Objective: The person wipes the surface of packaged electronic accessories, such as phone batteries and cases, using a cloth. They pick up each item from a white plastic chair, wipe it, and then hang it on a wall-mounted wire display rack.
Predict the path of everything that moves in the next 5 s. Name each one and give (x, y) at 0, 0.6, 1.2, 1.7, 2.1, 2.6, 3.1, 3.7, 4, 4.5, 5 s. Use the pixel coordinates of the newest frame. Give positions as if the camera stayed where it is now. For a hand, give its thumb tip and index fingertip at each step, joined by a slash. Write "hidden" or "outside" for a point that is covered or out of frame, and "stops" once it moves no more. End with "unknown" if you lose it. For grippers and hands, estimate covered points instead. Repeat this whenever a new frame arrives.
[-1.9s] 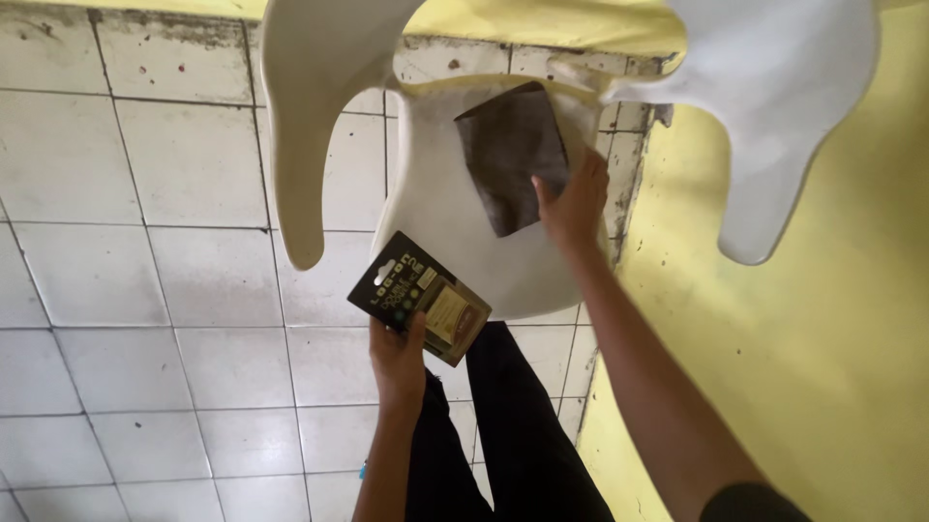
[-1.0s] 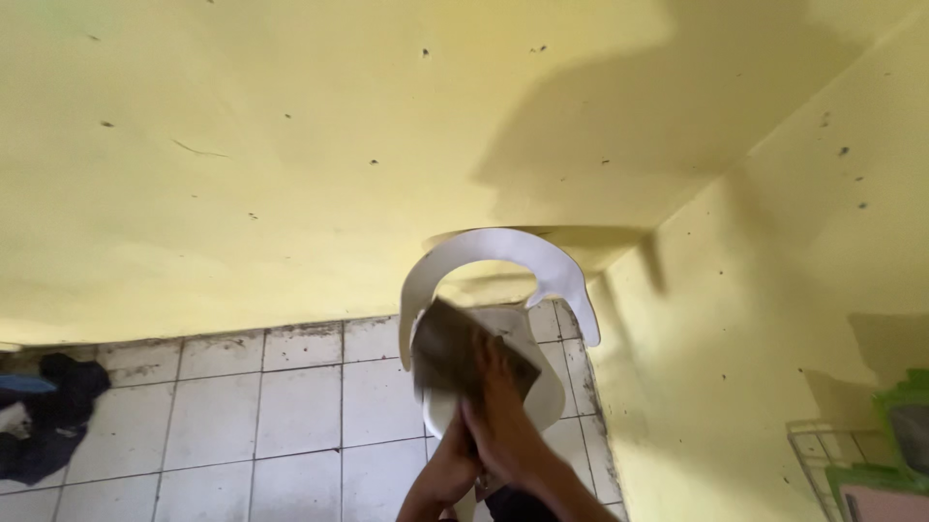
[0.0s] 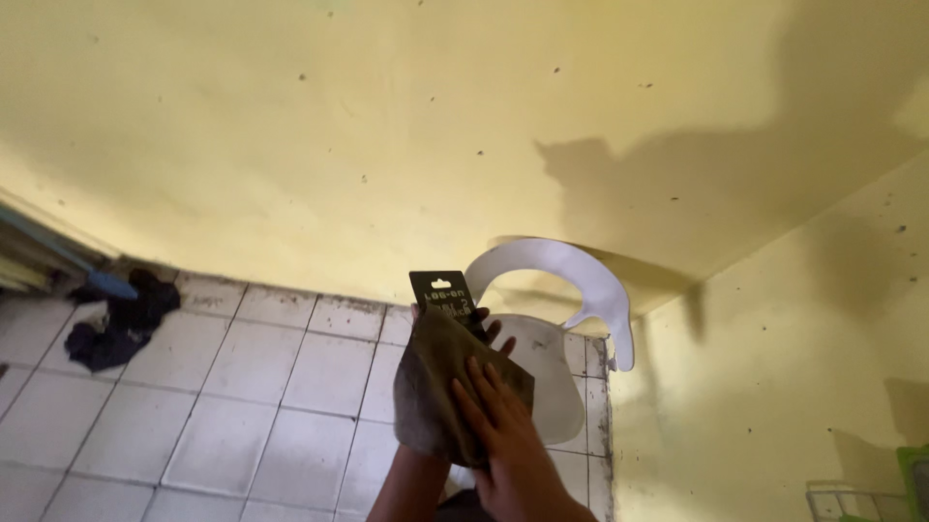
dark brown cloth: (453, 389) (465, 360) (479, 312) (544, 372) (530, 364) stops
black Log-On battery pack: (447, 322) (446, 328) (453, 402) (477, 413) (462, 405) (397, 395) (182, 390) outside outside outside outside
left hand: (416, 329)/(460, 311) (411, 320)/(466, 300) (434, 340)/(473, 323) (467, 388)/(476, 389) (442, 387)/(447, 390) (377, 383)/(379, 383) (137, 391)/(136, 380) outside outside unknown
right hand: (478, 453)/(462, 385) (482, 437)/(489, 377) (454, 327)/(468, 271) (545, 358)/(546, 350) (516, 402)/(520, 401) (401, 361)/(400, 366) (263, 403)/(257, 403) outside outside unknown

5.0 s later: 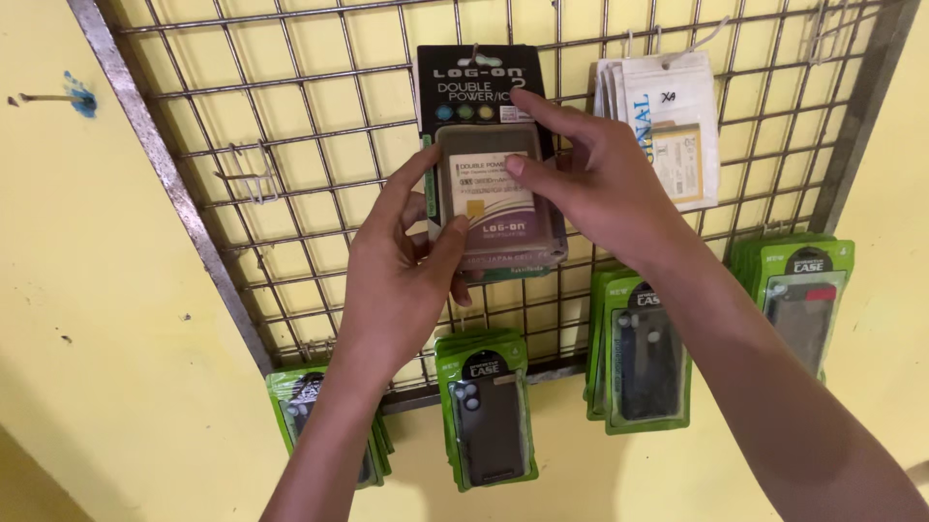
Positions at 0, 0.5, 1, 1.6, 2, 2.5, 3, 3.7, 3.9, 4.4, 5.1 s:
left hand: (462, 225)/(437, 144) (453, 333)/(431, 257) outside outside outside unknown
right hand: (508, 172)/(513, 94) (561, 280)/(574, 201) outside outside unknown

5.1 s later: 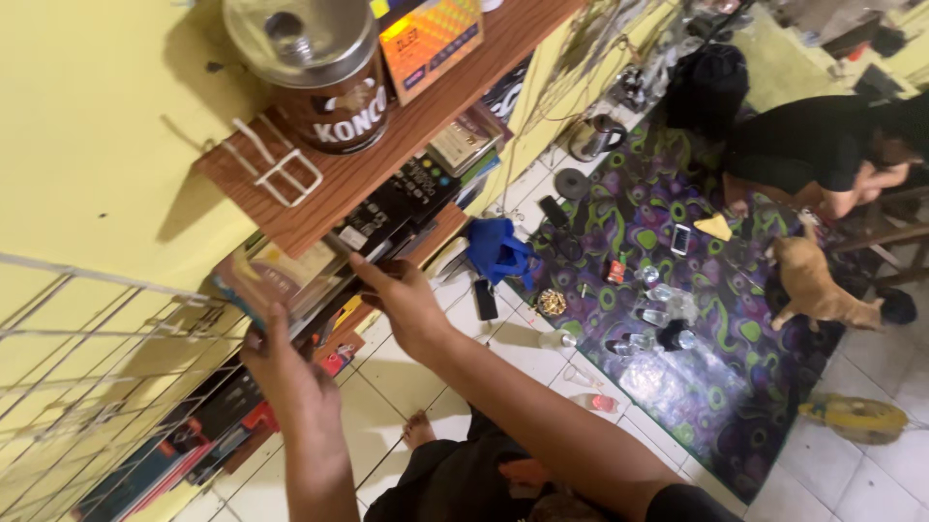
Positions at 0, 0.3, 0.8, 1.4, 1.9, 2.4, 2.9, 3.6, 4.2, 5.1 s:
black Log-On battery pack: (298, 268) (305, 255) (321, 288) (348, 333) outside outside outside outside outside outside
left hand: (273, 306)/(259, 313) (274, 303)/(259, 304) (295, 359)/(266, 372) (279, 423)/(290, 388) outside/(240, 501) outside outside outside outside outside
right hand: (359, 256)/(360, 265) (332, 249)/(370, 243) (318, 299)/(369, 274) (363, 336)/(384, 301) (259, 515)/(276, 428) outside outside outside outside outside

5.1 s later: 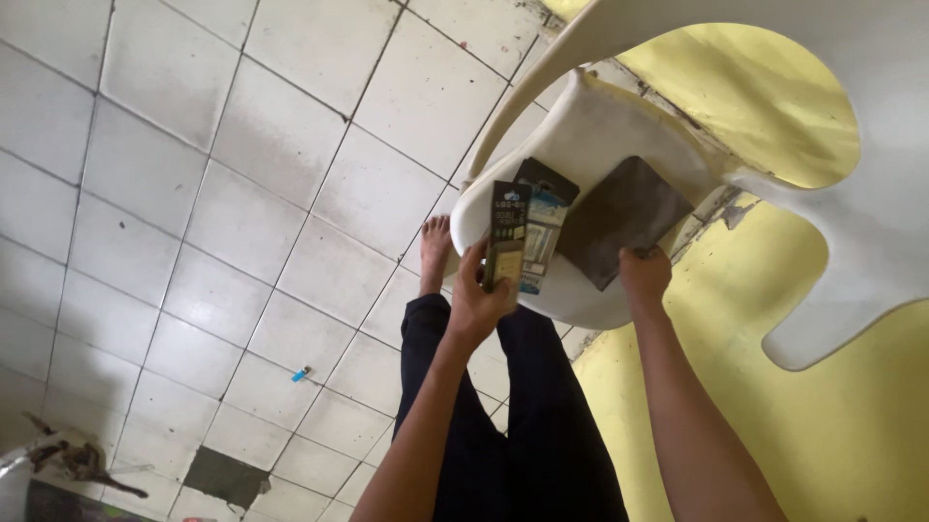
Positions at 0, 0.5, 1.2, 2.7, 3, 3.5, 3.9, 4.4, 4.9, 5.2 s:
dark brown cloth: (621, 220) outside hidden hidden hidden hidden hidden hidden hidden outside
black Log-On battery pack: (507, 239) (416, 421) outside outside hidden hidden outside outside outside outside
left hand: (506, 287)/(489, 236) (423, 466)/(381, 381) outside unknown
right hand: (626, 252)/(636, 254) (558, 420)/(573, 380) outside unknown

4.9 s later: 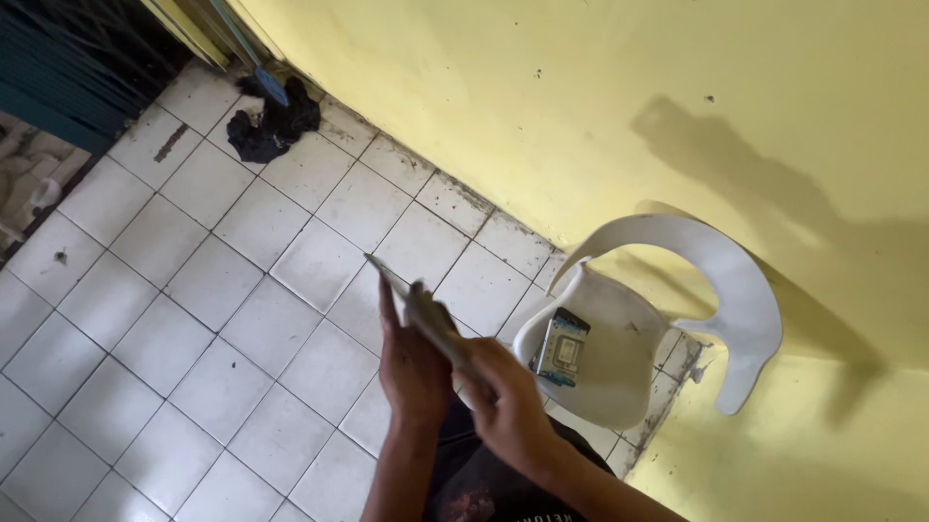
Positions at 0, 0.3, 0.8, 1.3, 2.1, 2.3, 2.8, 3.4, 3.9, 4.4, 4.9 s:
dark brown cloth: (438, 331) (517, 355) (613, 369) stops
black Log-On battery pack: (404, 293) (462, 328) (550, 361) (554, 357) (287, 276) (235, 243) (210, 116) outside hidden hidden hidden
left hand: (391, 321)/(397, 282) (457, 333)/(420, 297) (549, 351)/(538, 308) (552, 346)/(546, 310) (254, 273)/(238, 240) (178, 231)/(176, 202) (157, 94)/(138, 55) outside unknown
right hand: (455, 374)/(455, 347) (506, 365)/(524, 367) (652, 379)/(647, 372) (592, 349)/(583, 334) (271, 258)/(283, 245) (212, 224)/(224, 208) (179, 95)/(196, 63) outside unknown

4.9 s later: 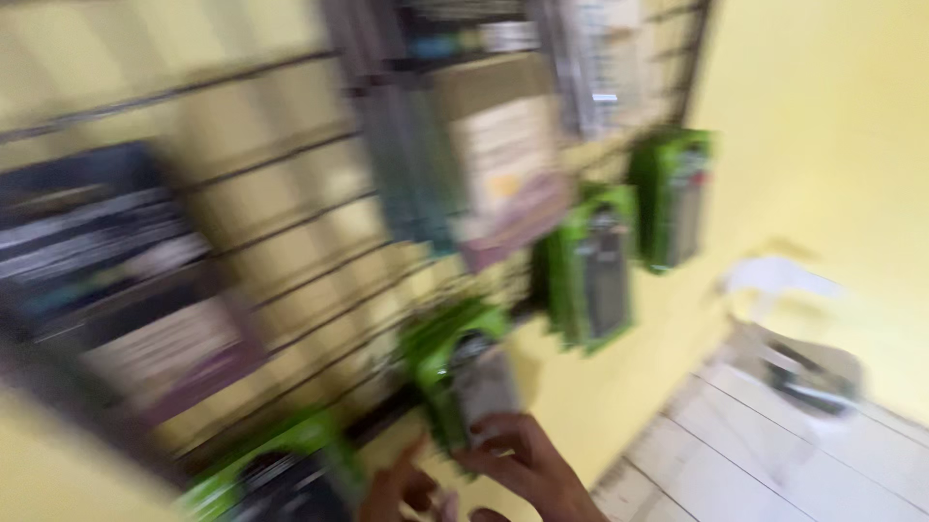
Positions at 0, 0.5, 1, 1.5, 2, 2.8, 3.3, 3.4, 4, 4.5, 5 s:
dark brown cloth: (780, 438) (780, 438) (780, 438) (780, 438) (780, 438) (778, 419) (860, 405) (861, 415) (797, 370) (867, 370) (871, 364)
blue and white battery box: (809, 466) (809, 466) (809, 466) (809, 466) (814, 470) (862, 454) outside outside (904, 445) (885, 400) (886, 343)
left hand: (448, 482)/(422, 426) outside outside (815, 507)/(799, 508) (822, 491)/(797, 502) (851, 461)/(830, 473) (861, 437)/(851, 425) (854, 434)/(833, 408) (852, 447)/(812, 430) (847, 387)/(819, 385) (865, 345)/(826, 334)
right hand: (470, 505)/(455, 458) outside outside (890, 497)/(893, 502) (833, 476)/(820, 462) (797, 417)/(795, 420) (911, 432)/(859, 397) outside/(870, 416) (844, 357)/(818, 387) outside/(888, 389) (925, 380)/(880, 354)

